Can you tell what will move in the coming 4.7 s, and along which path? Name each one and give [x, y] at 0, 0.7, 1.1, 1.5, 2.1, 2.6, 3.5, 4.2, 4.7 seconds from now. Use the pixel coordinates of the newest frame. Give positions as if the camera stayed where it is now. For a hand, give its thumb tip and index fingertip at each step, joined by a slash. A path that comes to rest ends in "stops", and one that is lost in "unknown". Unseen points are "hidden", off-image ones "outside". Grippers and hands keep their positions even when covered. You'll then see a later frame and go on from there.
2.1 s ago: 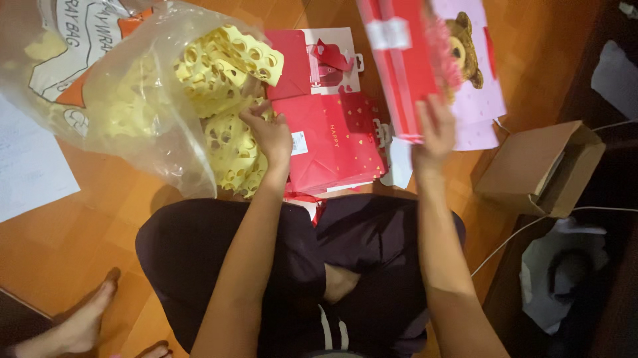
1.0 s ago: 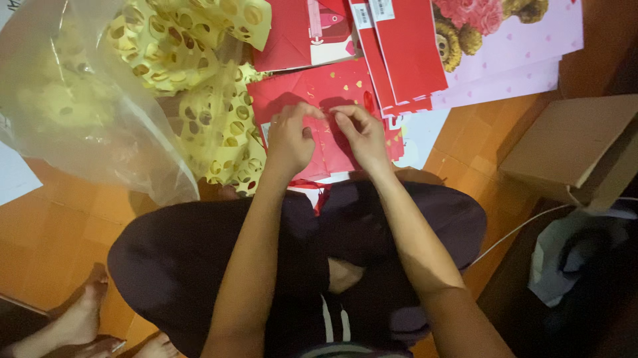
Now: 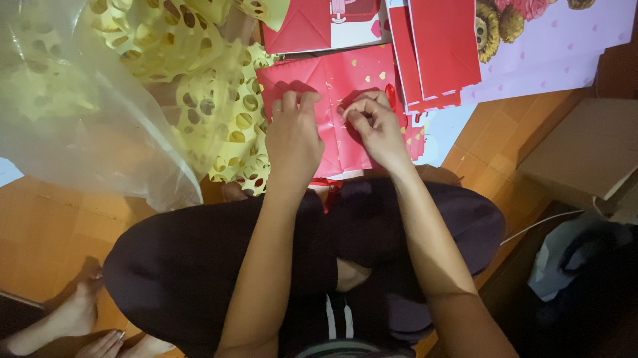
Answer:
left hand: [309, 129]/[316, 97] [308, 127]/[317, 96] [310, 133]/[319, 104] [329, 152]/[327, 109] [330, 153]/[322, 110] [330, 151]/[322, 111] [332, 151]/[323, 112] [334, 146]/[328, 106] [333, 130]/[325, 93]
right hand: [348, 114]/[347, 117] [343, 116]/[342, 117] [343, 115]/[342, 116] [343, 115]/[343, 114] [341, 116]/[342, 114] [340, 117]/[341, 115] [342, 115]/[345, 117] [345, 113]/[347, 114] [343, 130]/[342, 117]

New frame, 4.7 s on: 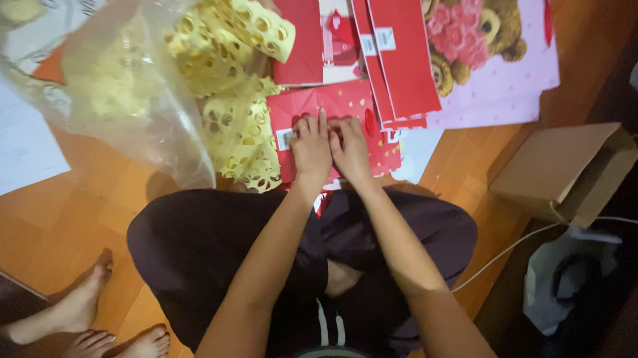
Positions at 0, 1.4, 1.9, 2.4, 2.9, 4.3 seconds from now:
red gift bag with gold hearts: [329, 127] [334, 132] [335, 130] [334, 131] [344, 129] [370, 127]
left hand: [327, 138]/[320, 109] [267, 110]/[278, 124] [266, 115]/[257, 103] [277, 122]/[273, 116] [303, 126]/[312, 123] [341, 137]/[341, 128]
right hand: [333, 133]/[333, 123] [311, 181]/[315, 147] [311, 174]/[317, 142] [320, 167]/[321, 143] [332, 178]/[339, 148] [372, 181]/[383, 144]

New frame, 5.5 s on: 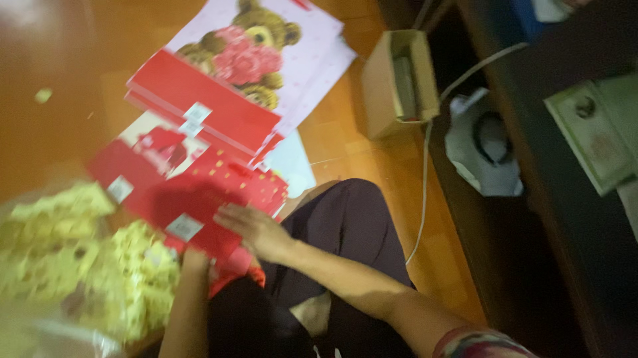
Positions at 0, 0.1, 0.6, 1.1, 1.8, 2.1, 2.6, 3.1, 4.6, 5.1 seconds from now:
red gift bag with gold hearts: [217, 199] [214, 205] [202, 217] [193, 223] [198, 216] [251, 128] [200, 145] [167, 169] [158, 162] [158, 162]
red gift bag with gold hearts: hidden hidden hidden [183, 247] [183, 247] [183, 247] [183, 247] [183, 247] [177, 233] [188, 231]
left hand: [220, 235]/[221, 231] [219, 233]/[219, 230] [213, 229]/[210, 226] [180, 235]/[187, 235] [167, 239]/[148, 256] [174, 246]/[144, 257] [175, 255]/[141, 269] [168, 259]/[138, 264] [159, 270]/[130, 256] [156, 255]/[153, 246]
right hand: [247, 241]/[219, 217] [245, 243]/[216, 218] [223, 254]/[197, 237] [214, 247]/[204, 229] [217, 239]/[215, 225] [298, 171]/[314, 148] [250, 165]/[212, 149] [202, 215]/[168, 197] [197, 206]/[195, 204] [205, 210]/[200, 199]

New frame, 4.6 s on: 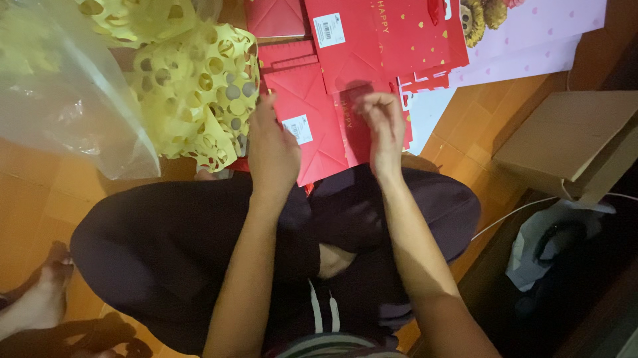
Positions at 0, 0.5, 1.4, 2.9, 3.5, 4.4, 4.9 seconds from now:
red gift bag with gold hearts: [334, 117] [338, 122] [351, 117] [343, 115] [341, 110] [337, 113] [334, 114]
left hand: [284, 134]/[273, 96] [287, 114]/[286, 100] [331, 124]/[330, 100] [326, 116]/[326, 94] [321, 96]/[318, 76] [298, 92]/[296, 80] [266, 77]/[270, 78]
right hand: [370, 107]/[365, 101] [370, 116]/[372, 100] [377, 105]/[372, 106] [361, 118]/[362, 108] [365, 118]/[367, 107] [341, 131]/[369, 100] [304, 173]/[310, 133]

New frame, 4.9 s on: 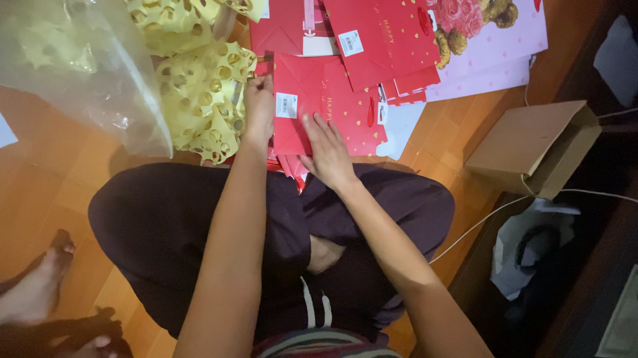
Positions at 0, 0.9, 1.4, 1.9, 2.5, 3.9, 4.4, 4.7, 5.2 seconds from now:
red gift bag with gold hearts: [327, 106] [325, 116] [323, 115] [323, 115] [322, 116] [329, 115] [332, 110] [355, 117] [583, 37]
left hand: [268, 76]/[271, 78] [267, 76]/[266, 82] [267, 76]/[267, 81] [267, 77]/[267, 82] [266, 77]/[266, 81] [269, 78]/[267, 83] [268, 70]/[265, 74] [284, 74]/[287, 74] [305, 95]/[305, 98]
right hand: [299, 158]/[306, 115] [343, 113]/[340, 118] [335, 115]/[335, 119] [330, 116]/[331, 119] [324, 118]/[333, 117] [335, 124]/[340, 118] [312, 149]/[328, 106] [316, 178]/[326, 121] [531, 129]/[562, 103]

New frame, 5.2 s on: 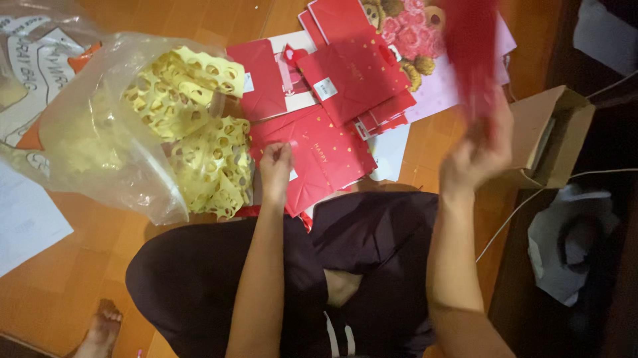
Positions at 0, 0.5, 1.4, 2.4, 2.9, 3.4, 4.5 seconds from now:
red gift bag with gold hearts: [474, 55] [356, 75] stops
left hand: [287, 144]/[289, 147] [287, 141]/[290, 145] [290, 147]/[283, 140] [297, 160]/[283, 140] [297, 160]/[283, 140] [297, 159]/[283, 140] [316, 176]/[303, 152]
right hand: [470, 129]/[483, 104] [357, 123]/[345, 97] [317, 145]/[317, 147] [311, 154]/[315, 155] [307, 156]/[314, 155] [309, 155]/[316, 154] [313, 154]/[316, 150]

